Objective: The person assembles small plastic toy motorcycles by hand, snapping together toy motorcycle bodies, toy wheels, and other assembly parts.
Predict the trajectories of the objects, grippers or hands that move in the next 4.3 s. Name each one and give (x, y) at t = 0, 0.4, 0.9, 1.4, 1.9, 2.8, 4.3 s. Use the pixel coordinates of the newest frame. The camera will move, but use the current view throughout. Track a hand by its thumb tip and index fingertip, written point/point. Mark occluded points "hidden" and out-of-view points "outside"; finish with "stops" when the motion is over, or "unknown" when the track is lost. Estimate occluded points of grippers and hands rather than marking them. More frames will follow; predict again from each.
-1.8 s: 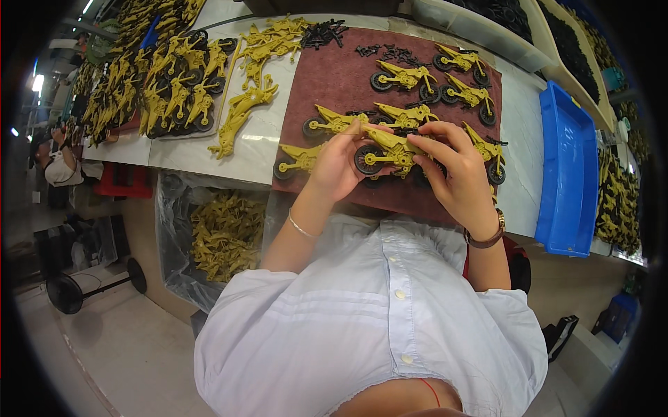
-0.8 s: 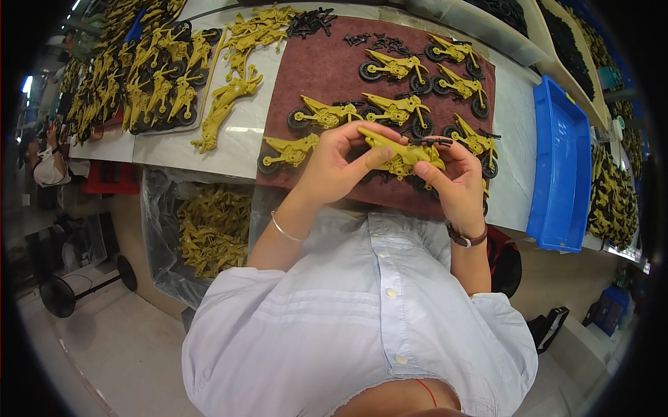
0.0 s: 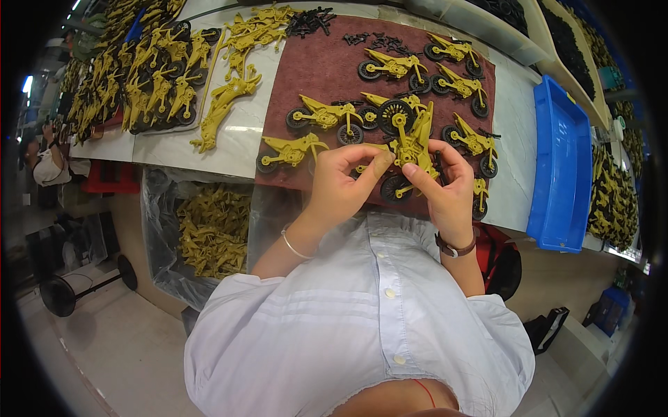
yellow toy motorcycle: (413, 149) (413, 149) (425, 160) (423, 160) (417, 160) (406, 161) (399, 171)
yellow toy motorcycle: (444, 187) (444, 187) (444, 187) (444, 187) (444, 187) hidden (465, 189)
left hand: (389, 163)/(390, 157) (385, 163)/(389, 158) (388, 179)/(391, 166) (389, 180)/(390, 169) (388, 173)/(385, 170) (374, 158)/(371, 127) (392, 184)/(384, 153)
right hand: (405, 170)/(414, 147) (401, 172)/(413, 148) (409, 182)/(409, 152) (406, 181)/(404, 154) (401, 182)/(400, 153) (420, 184)/(430, 154) (469, 200)/(493, 176)

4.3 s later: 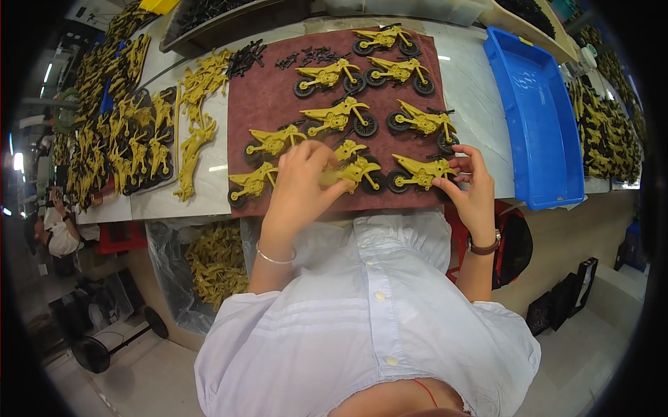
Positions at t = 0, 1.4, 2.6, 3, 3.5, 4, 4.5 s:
yellow toy motorcycle: (353, 173) (364, 152) (526, 81) (526, 77) (525, 79) (531, 80) (531, 80)
yellow toy motorcycle: (345, 152) (359, 131) (527, 72) stops
yellow toy motorcycle: (337, 115) (360, 116) (525, 62) stops
yellow toy motorcycle: (424, 172) (430, 154) (505, 189) (535, 156) (527, 102) stops
yellow toy motorcycle: (424, 121) (440, 135) (518, 176) (551, 148) (531, 91) stops
left hand: (349, 187)/(334, 161) (362, 170)/(351, 108) (525, 94)/(523, 58) (533, 80)/(528, 34) (508, 52)/(514, 62) (522, 87)/(516, 72) (337, 84)/(319, 60)
right hand: (436, 181)/(456, 150) (443, 167)/(455, 132) (501, 204)/(523, 177) (537, 174)/(553, 150) (536, 109)/(546, 89) (542, 114)/(549, 97) (538, 117)/(552, 93)

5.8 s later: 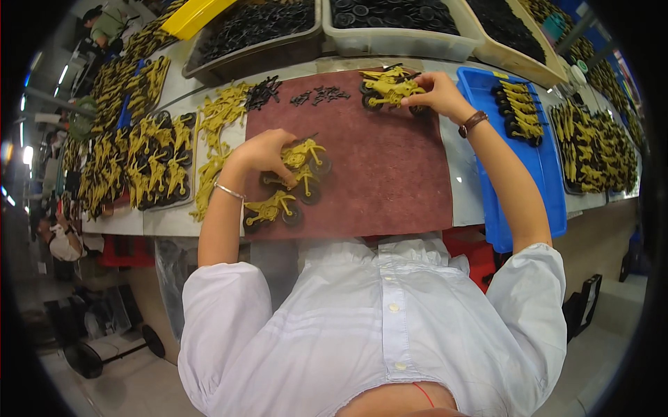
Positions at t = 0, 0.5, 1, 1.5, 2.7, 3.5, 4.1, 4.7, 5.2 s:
yellow toy motorcycle: (299, 155) (300, 148) (251, 164) (279, 204) (282, 199) (369, 100) (530, 135) (535, 144) (530, 142)
yellow toy motorcycle: (271, 206) (271, 206) (271, 206) (280, 214) (286, 210) (364, 114) (527, 141) (535, 156) (532, 156)
yellow toy motorcycle: (390, 79) (386, 75) (347, 117) (294, 154) (314, 128) (438, 173) (555, 192) (544, 179) (542, 172)
yellow toy motorcycle: (398, 92) (387, 86) (347, 128) (295, 159) (319, 136) (436, 184) (550, 200) (541, 188) (541, 182)
yellow toy motorcycle: (292, 177) (292, 177) (292, 177) (288, 172) (314, 148) (432, 195) (544, 205) (537, 198) (537, 194)
left hand: (289, 183)/(290, 153) (292, 175)/(298, 145) (260, 192)/(261, 158) (279, 235)/(264, 197) (280, 226)/(274, 194) (359, 133)/(345, 99) (514, 146)/(523, 121) (519, 157)/(538, 136) (518, 152)/(523, 139)
right hand: (404, 104)/(408, 90) (396, 94)/(401, 60) (363, 137)/(362, 95) (301, 173)/(314, 144) (333, 149)/(341, 122) (445, 199)/(456, 167) (545, 219)/(554, 196) (537, 206)/(546, 181) (538, 199)/(549, 175)

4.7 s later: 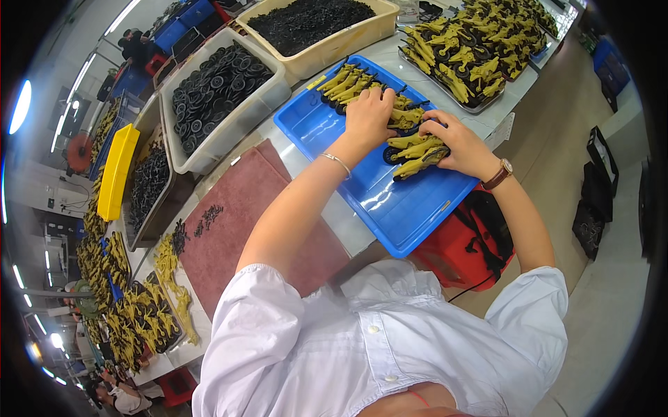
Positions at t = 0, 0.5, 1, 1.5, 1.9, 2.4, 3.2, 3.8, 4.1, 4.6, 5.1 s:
yellow toy motorcycle: (399, 106) (393, 109) (391, 110) (388, 109) (388, 109) (390, 106) (391, 108) (389, 108) stops
yellow toy motorcycle: (412, 142) (407, 136) (406, 134) (404, 134) (404, 133) (409, 132) (410, 130) (406, 130) (401, 132) (411, 126) (411, 124)
yellow toy motorcycle: (419, 151) (417, 144) (415, 142) (414, 142) (414, 142) (416, 141) stops
yellow toy motorcycle: (421, 165) (420, 160) (418, 158) (417, 158) (417, 157) (418, 157) (422, 158) (421, 156) (419, 155) (429, 157) (431, 154)
left hand: (392, 133)/(389, 100) (384, 132)/(381, 116) (370, 128)/(372, 107) (360, 132)/(361, 107) (357, 125)/(362, 104) (392, 129)/(388, 122) (389, 131)/(384, 117) (387, 127)/(379, 113) (385, 146)/(379, 136) (395, 144)/(391, 133) (402, 154)/(398, 122)
right hand: (441, 163)/(426, 135) (439, 154)/(425, 127) (439, 154)/(421, 126) (440, 156)/(421, 127) (438, 154)/(421, 127) (439, 152)/(424, 122) (436, 149)/(431, 121) (429, 149)/(425, 121) (428, 148)/(425, 119) (441, 142)/(436, 117) (448, 146)/(448, 123)

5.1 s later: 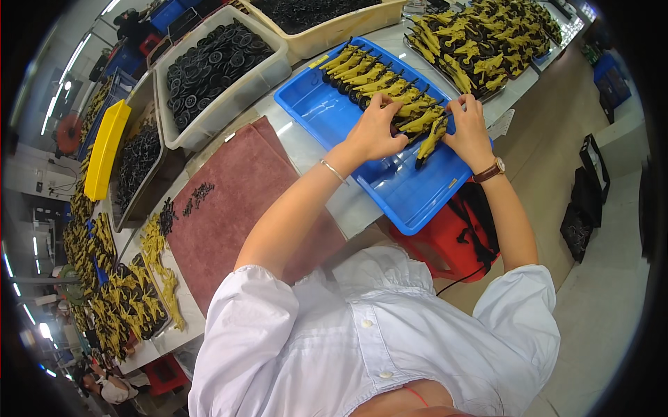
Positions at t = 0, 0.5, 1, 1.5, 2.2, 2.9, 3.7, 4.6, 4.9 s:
left hand: (403, 137)/(400, 106) (408, 138)/(402, 105) (394, 121)/(383, 104) (390, 123)/(383, 116) (286, 182)/(283, 169) (237, 350)/(230, 357) (263, 365)/(252, 379) (270, 372)/(260, 391) (275, 372)/(263, 379)
right hand: (448, 134)/(450, 112) (444, 136)/(448, 113) (450, 135)/(455, 111) (452, 135)/(458, 104) (442, 137)/(434, 95) (265, 237)/(244, 219) (256, 240)/(237, 222) (268, 232)/(254, 214) (262, 230)/(254, 215)

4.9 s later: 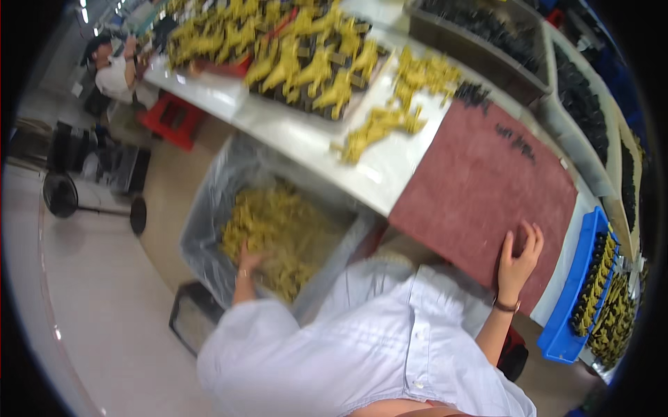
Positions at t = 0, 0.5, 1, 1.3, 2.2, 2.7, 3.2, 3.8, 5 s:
bunch of yellow toy motorcycle bodies: hidden hidden hidden (260, 239) (226, 222) (489, 167) (496, 183) stops
left hand: (276, 251)/(252, 235) (287, 259)/(266, 232) (288, 253)/(268, 226) (282, 252)/(267, 228) (238, 237)/(217, 214) (506, 199)/(528, 191) (439, 185)/(455, 138) (314, 269)/(287, 251) (301, 269)/(291, 249)

